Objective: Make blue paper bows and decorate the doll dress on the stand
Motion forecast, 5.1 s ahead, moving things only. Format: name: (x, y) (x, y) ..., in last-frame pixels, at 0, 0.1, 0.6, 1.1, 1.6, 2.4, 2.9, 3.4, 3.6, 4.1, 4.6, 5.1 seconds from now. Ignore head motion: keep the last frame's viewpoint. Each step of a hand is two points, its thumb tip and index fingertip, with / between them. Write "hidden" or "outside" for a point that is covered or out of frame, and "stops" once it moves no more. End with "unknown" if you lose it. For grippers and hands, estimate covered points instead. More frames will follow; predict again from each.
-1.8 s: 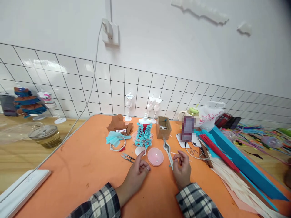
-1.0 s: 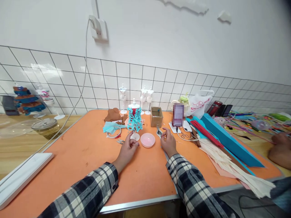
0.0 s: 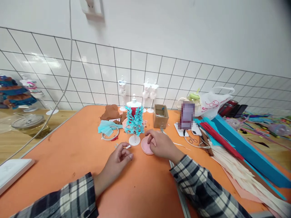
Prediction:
small piece of white tape: (128, 147) (125, 146) (130, 143) (125, 137) (127, 141) stops
left hand: (133, 154)/(130, 148) (131, 153)/(128, 148) (131, 155)/(130, 145) (130, 152)/(124, 138) (133, 156)/(128, 141) stops
right hand: (155, 145)/(146, 138) (155, 144)/(147, 138) (149, 144)/(146, 139) (148, 140)/(149, 138) (136, 157)/(138, 152) (135, 159)/(135, 148) (136, 158)/(133, 157) (137, 158)/(133, 158) (136, 159)/(133, 157) (136, 158)/(135, 158) (139, 155)/(137, 153) (138, 155)/(135, 153)

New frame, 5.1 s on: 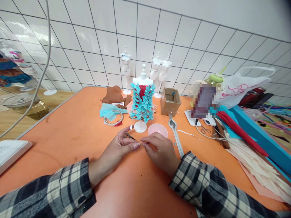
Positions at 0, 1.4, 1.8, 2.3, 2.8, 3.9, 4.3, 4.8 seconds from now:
small piece of white tape: (131, 127) (133, 128) (134, 128) (133, 129) (133, 129) (115, 105) hidden hidden
left hand: (139, 144)/(132, 127) (140, 144)/(134, 128) (141, 145)/(135, 129) (139, 142)/(134, 130) (140, 144)/(135, 129) (129, 118)/(118, 105) (143, 120)/(136, 104) (146, 123)/(141, 109)
right hand: (144, 143)/(141, 141) (142, 146)/(140, 145) (140, 148)/(141, 147) (143, 146)/(142, 146) (141, 148)/(141, 146) (151, 118)/(148, 121) (142, 98)/(139, 101) (156, 93)/(152, 95)

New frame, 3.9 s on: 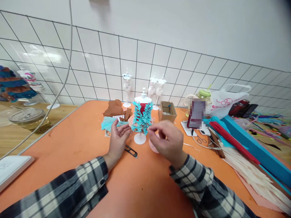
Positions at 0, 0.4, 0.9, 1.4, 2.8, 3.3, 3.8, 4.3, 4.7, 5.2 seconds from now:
small mannequin in blue bow dress: (142, 116) (142, 117) (147, 119) (149, 120) (148, 121) (145, 116) stops
small piece of white tape: (118, 119) hidden hidden hidden hidden hidden (124, 117) (142, 149) (146, 153) (147, 155)
left hand: (131, 131)/(120, 119) (144, 133)/(137, 118) (147, 135)/(142, 122) (145, 135)/(142, 124) (146, 135)/(143, 125) (144, 130)/(142, 125) (133, 128)/(124, 116) (146, 154)/(144, 151) (149, 160)/(150, 155) (149, 161)/(151, 157)
right hand: (152, 132)/(149, 134) (145, 116)/(142, 118) (156, 112)/(153, 112) (155, 111)/(154, 112) (155, 112)/(153, 108) (163, 141)/(164, 133) (167, 139)/(165, 133) (159, 148)/(155, 142) (149, 155)/(147, 151) (150, 155)/(148, 154)

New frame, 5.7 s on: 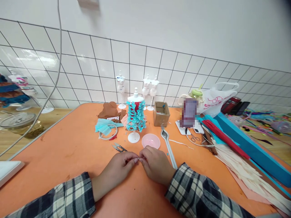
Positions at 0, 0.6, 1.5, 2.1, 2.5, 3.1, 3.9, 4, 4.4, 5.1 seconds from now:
small piece of white tape: (139, 159) (138, 161) (138, 159) hidden hidden (140, 150) (137, 151) (136, 151) (137, 151) (139, 159)
left hand: (137, 159)/(141, 164) (136, 160)/(136, 166) (137, 160)/(140, 165) (139, 163)/(138, 170) (140, 162)/(140, 167) (137, 155)/(140, 145) (139, 155)/(131, 139) (139, 154)/(131, 138) (136, 154)/(133, 138) (139, 160)/(136, 140)
right hand: (142, 159)/(142, 160) (142, 160)/(139, 159) (141, 160)/(140, 159) (139, 165)/(140, 164) (140, 163)/(141, 164) (145, 153)/(142, 151) (146, 158)/(136, 151) (145, 159)/(135, 152) (142, 160)/(136, 154) (142, 159)/(142, 160)

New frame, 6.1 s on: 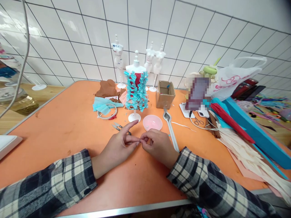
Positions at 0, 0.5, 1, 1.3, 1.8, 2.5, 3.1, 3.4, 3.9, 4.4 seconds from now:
left hand: (140, 142)/(136, 121) (141, 140)/(136, 121) (140, 139)/(137, 123) (140, 141)/(138, 124) (141, 137)/(134, 120) (141, 137)/(131, 116) (141, 138)/(132, 117) (140, 139)/(134, 118) (143, 140)/(137, 121) (143, 136)/(136, 121)

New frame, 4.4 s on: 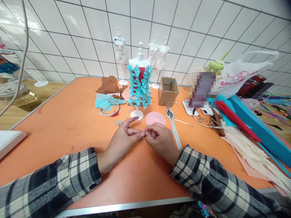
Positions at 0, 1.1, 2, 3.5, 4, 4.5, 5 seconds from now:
small piece of white tape: hidden hidden (144, 131) (143, 134) (144, 137) (143, 136) (144, 140)
left hand: (146, 133)/(138, 118) (146, 133)/(139, 120) (146, 132)/(138, 120) (146, 134)/(138, 117) (144, 139)/(139, 115) (143, 137)/(136, 112) (142, 141)/(142, 116)
right hand: (148, 134)/(145, 135) (147, 135)/(146, 135) (147, 133)/(144, 134) (147, 133)/(143, 134) (147, 132)/(141, 130) (144, 135)/(142, 132) (145, 136)/(145, 138)

